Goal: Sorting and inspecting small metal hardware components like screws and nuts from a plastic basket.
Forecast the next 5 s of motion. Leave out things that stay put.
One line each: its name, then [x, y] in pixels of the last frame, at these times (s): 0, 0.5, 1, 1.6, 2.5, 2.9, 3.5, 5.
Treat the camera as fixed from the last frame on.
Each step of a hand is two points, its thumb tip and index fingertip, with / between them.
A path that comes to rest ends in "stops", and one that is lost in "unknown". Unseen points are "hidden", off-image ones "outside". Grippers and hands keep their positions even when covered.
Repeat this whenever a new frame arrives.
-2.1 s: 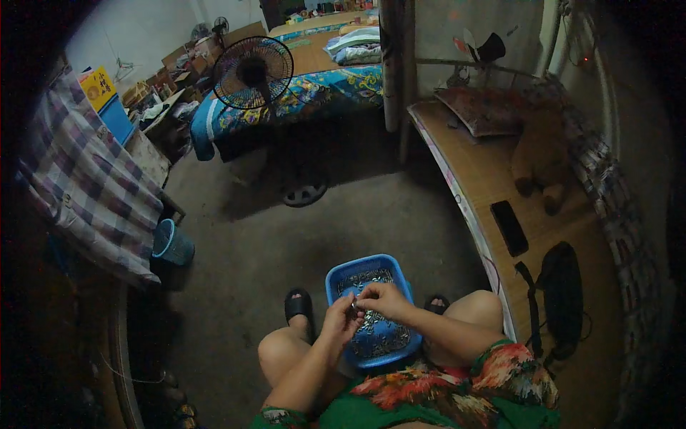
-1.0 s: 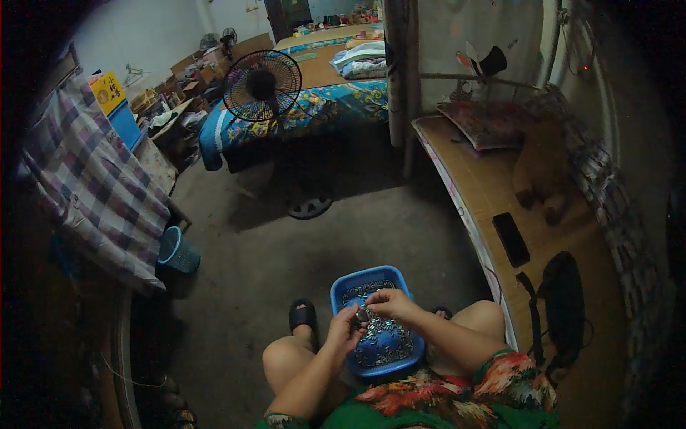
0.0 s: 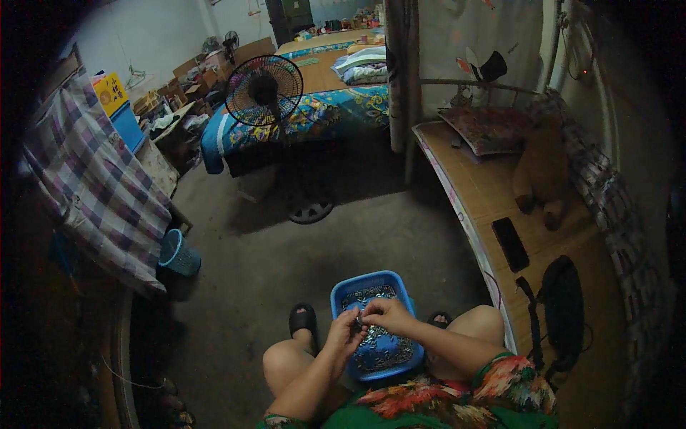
right hand: [365, 320]/[365, 317] [366, 315]/[368, 312] [370, 308]/[369, 309] [372, 309]/[369, 309] [372, 314]/[372, 311] [377, 301]/[375, 304] [376, 305]/[373, 305] [369, 316]/[370, 314]

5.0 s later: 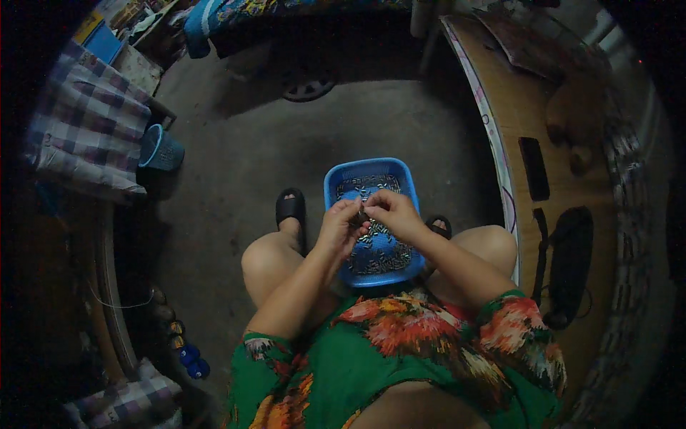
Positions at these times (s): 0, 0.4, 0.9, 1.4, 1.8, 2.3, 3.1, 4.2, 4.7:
right hand: [368, 212]/[369, 210] [370, 208]/[371, 205] [369, 209]/[370, 204] [370, 206]/[368, 204] [371, 209]/[370, 207] [379, 199]/[375, 201] [374, 201]/[373, 202] [370, 210]/[368, 205] [380, 198]/[374, 197]

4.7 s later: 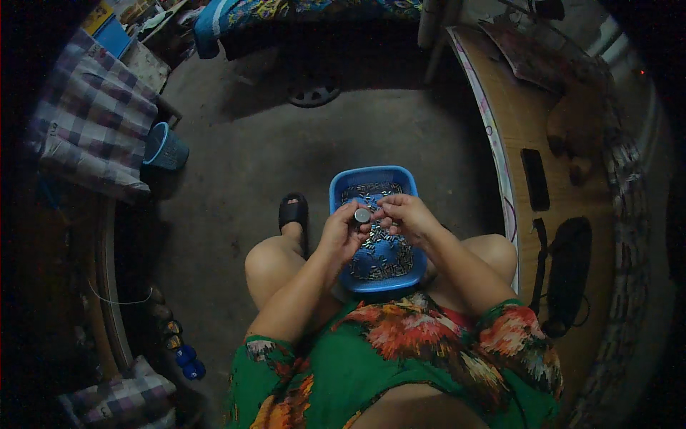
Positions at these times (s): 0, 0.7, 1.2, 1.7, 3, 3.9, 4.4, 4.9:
right hand: [385, 204]/[379, 203] [383, 204]/[380, 204] [380, 210]/[377, 209] [376, 214]/[376, 214] [380, 202]/[378, 204] [376, 216]/[375, 214] [373, 218]/[374, 214] [386, 205]/[382, 200]

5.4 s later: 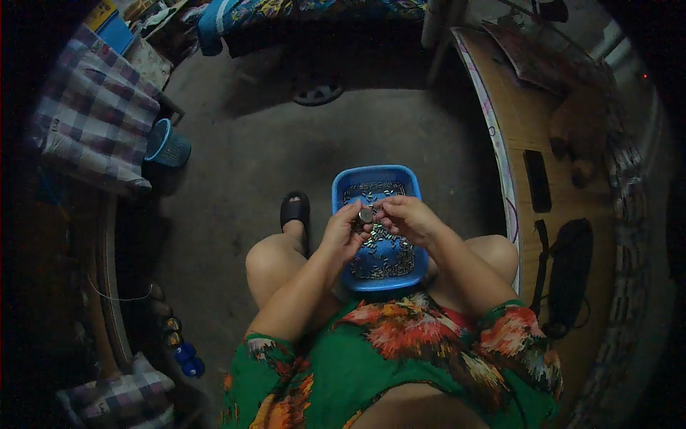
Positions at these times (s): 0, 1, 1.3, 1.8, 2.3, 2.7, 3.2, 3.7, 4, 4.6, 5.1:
right hand: [385, 204]/[379, 207] [377, 214]/[377, 211] [375, 216]/[375, 213] [389, 207]/[384, 199] [385, 210]/[379, 212] [386, 201]/[380, 200] [385, 205]/[381, 202] [384, 205]/[377, 202] [384, 205]/[379, 202] [378, 213]/[377, 212] [374, 216]/[375, 213]

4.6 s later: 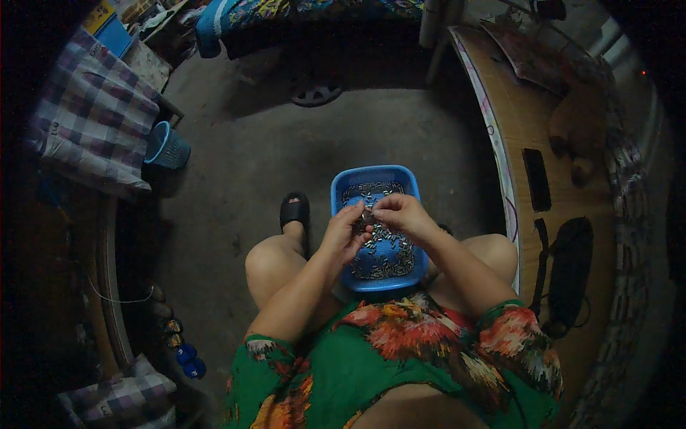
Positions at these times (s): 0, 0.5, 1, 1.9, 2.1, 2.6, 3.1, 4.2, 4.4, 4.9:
round metal ring gauge: [367, 217] [366, 221] [363, 215] [367, 217] [368, 217] [367, 221] [363, 214] [353, 208] [350, 209] [357, 211]
left hand: [359, 202]/[365, 210] [362, 203]/[366, 212] [353, 199]/[363, 209] [358, 200]/[365, 210] [360, 201]/[365, 211] [362, 201]/[368, 212] [353, 198]/[362, 208] [343, 194]/[351, 201] [340, 194]/[349, 202] [344, 198]/[353, 206]
right hand: [377, 213]/[376, 213] [373, 216]/[374, 214] [385, 205]/[382, 202] [378, 209]/[378, 209] [376, 212]/[376, 212] [375, 219]/[373, 212] [392, 207]/[387, 195] [383, 213]/[382, 196] [374, 235]/[372, 206] [368, 225]/[366, 222]

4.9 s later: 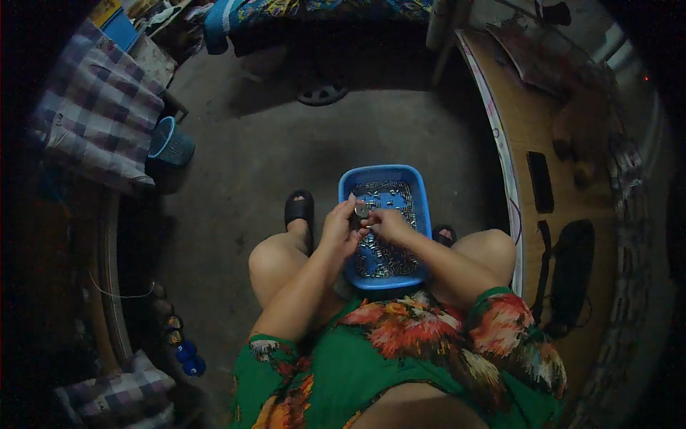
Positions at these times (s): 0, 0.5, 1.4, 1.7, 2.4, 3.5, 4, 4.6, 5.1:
left hand: [348, 197]/[357, 204] [384, 204]/[382, 203] [350, 193]/[362, 200] [358, 197]/[370, 205] [367, 198]/[374, 208] [358, 196]/[369, 203] [359, 197]/[369, 205] stops
right hand: [371, 225]/[369, 222] [377, 203]/[367, 206] [384, 203]/[379, 206] [385, 206]/[381, 207] [380, 209]/[381, 209] [389, 202]/[383, 205] [388, 200]/[383, 206] [388, 206]/[381, 205] [385, 207]/[382, 209]

